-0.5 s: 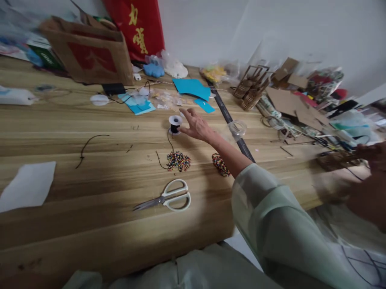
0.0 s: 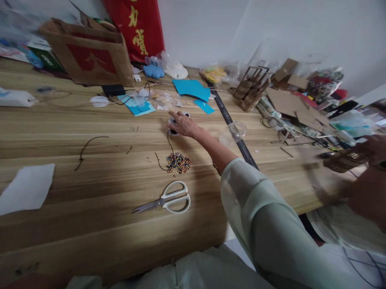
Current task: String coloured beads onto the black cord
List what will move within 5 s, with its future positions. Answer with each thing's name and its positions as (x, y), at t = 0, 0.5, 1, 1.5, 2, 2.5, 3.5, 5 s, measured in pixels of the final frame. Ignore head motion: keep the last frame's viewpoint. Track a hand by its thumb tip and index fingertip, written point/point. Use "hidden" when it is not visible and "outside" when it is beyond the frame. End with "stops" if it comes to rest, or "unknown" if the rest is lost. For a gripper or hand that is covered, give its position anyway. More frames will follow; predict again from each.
white spool of black cord: (174, 126) (174, 125) (167, 124) (157, 126) (171, 131) (176, 140) (181, 133) (178, 130)
long black cord: (169, 144) (169, 144) (163, 147) (153, 150) (147, 142) (148, 144) (136, 145) (99, 154)
right hand: (170, 125)/(170, 114) (171, 126)/(172, 117) (171, 126)/(166, 109) (166, 131)/(160, 110) (188, 129)/(170, 126) (178, 143)/(173, 127) (187, 139)/(174, 123) (184, 133)/(173, 125)

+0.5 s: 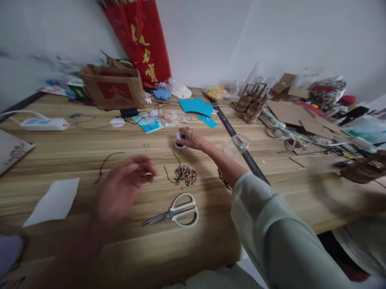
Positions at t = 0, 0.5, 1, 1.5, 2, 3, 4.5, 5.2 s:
white spool of black cord: (181, 140) (176, 141) (168, 144) (179, 147) (184, 154) (187, 148) (185, 146) (184, 140)
long black cord: (177, 158) (172, 161) (163, 164) (158, 157) (159, 159) (149, 161) (120, 169) (115, 168)
left hand: (137, 161)/(146, 159) (150, 152)/(156, 153) (156, 150)/(158, 152) (160, 157)/(160, 161) (160, 160)/(161, 163) (145, 166)/(149, 170) (95, 183)/(100, 187) (67, 190)/(76, 196)
right hand: (178, 142)/(179, 133) (179, 142)/(174, 128) (175, 147)/(170, 130) (193, 144)/(178, 142) (185, 157)/(180, 142) (193, 153)/(181, 138) (190, 147)/(180, 140) (187, 145)/(180, 132)

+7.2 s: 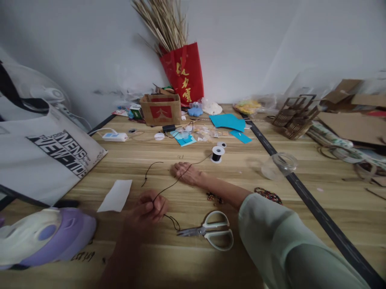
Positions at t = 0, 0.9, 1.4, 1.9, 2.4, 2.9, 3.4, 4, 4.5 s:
long black cord: (168, 188) (170, 188) (170, 190) (173, 186) (177, 182) (180, 185) (189, 186) (192, 198) (196, 196)
white-handled scissors: (205, 231) (205, 231) (205, 231) (205, 231) (207, 230) (233, 249) stops
left hand: (151, 205)/(158, 210) (152, 203)/(158, 208) (153, 203)/(159, 208) (154, 198)/(160, 201) (164, 189)/(165, 187) (172, 188)/(175, 186) (182, 184)/(185, 187) (178, 181)/(180, 186) (180, 188)/(179, 193)
right hand: (177, 172)/(176, 173) (176, 187)/(174, 171) (174, 193)/(173, 175) (209, 214)/(210, 211) (228, 238)/(213, 228) (222, 231)/(214, 219) (194, 208)/(198, 209) (238, 225)/(227, 218) (286, 218)/(273, 222)

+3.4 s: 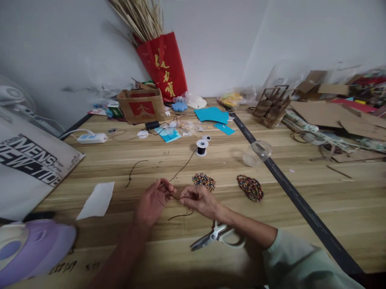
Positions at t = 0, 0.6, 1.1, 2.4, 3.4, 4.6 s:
long black cord: (171, 181) (175, 192) (179, 190) (165, 188) (166, 185) (164, 185)
left hand: (164, 181)/(167, 183) (162, 178)/(165, 182) (166, 185)/(164, 190) (191, 201)/(186, 209) (197, 197)/(198, 195) (175, 206)/(179, 207)
right hand: (177, 202)/(182, 203) (217, 212)/(209, 207) (254, 199)/(244, 204) (194, 196)/(194, 197) (197, 198)/(192, 201) (201, 193)/(201, 196)

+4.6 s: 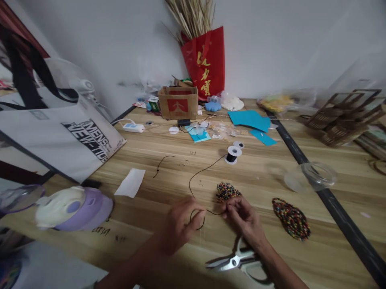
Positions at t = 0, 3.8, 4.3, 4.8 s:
long black cord: (191, 186) (199, 194) (195, 192) (194, 191)

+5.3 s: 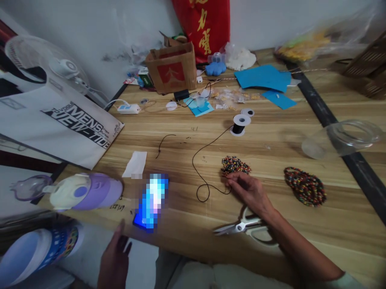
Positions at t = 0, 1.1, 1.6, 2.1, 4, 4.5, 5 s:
left hand: (123, 227)/(125, 219) (149, 214)/(146, 208) (148, 215)/(144, 205) (140, 216)/(149, 209) (141, 216)/(148, 208) (135, 223)/(139, 213) (110, 243)/(92, 239)

